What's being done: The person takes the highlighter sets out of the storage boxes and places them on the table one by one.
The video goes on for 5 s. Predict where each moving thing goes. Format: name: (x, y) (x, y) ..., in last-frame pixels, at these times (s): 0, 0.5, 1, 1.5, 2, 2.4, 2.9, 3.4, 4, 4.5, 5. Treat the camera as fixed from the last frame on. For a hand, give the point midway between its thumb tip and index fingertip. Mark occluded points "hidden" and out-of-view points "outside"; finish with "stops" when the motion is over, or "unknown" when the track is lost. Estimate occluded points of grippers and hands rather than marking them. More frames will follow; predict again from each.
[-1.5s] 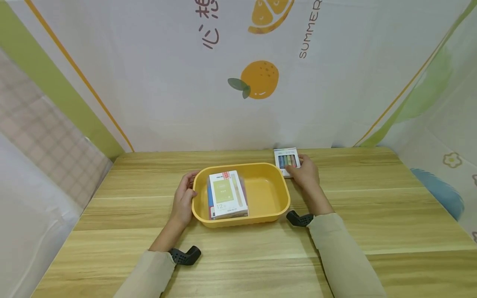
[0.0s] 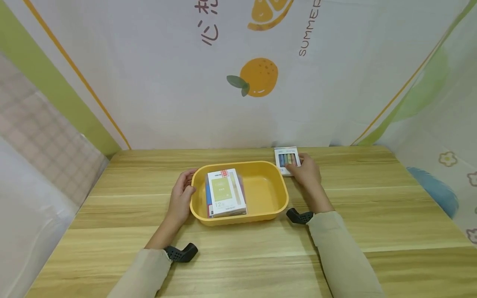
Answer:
right hand: (290, 160) (290, 160) (292, 159) (291, 158) (290, 152) (286, 146) (282, 143) (275, 145) (268, 148) (260, 154) (255, 160)

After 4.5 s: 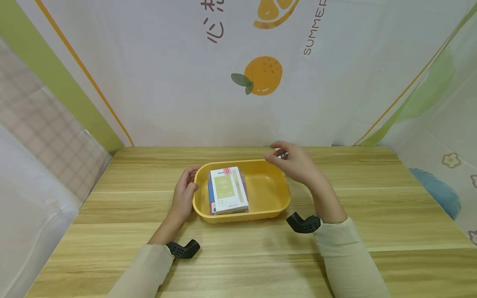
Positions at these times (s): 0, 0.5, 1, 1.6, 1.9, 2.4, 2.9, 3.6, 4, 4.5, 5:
right hand: (263, 153) (258, 158) (254, 162) (249, 168) (245, 171) (243, 174) (240, 176) (235, 180) stops

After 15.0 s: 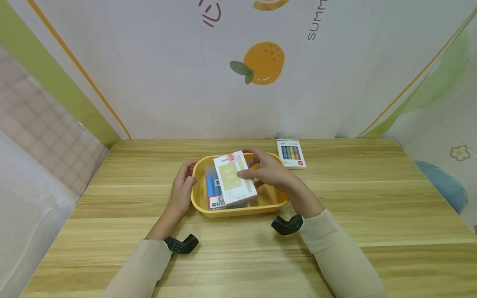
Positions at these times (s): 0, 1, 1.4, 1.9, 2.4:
white and yellow-green highlighter box: (235, 177) (236, 178) (236, 176) (238, 174) (251, 159)
right hand: (235, 162) (235, 161) (236, 160) (238, 157) (252, 144)

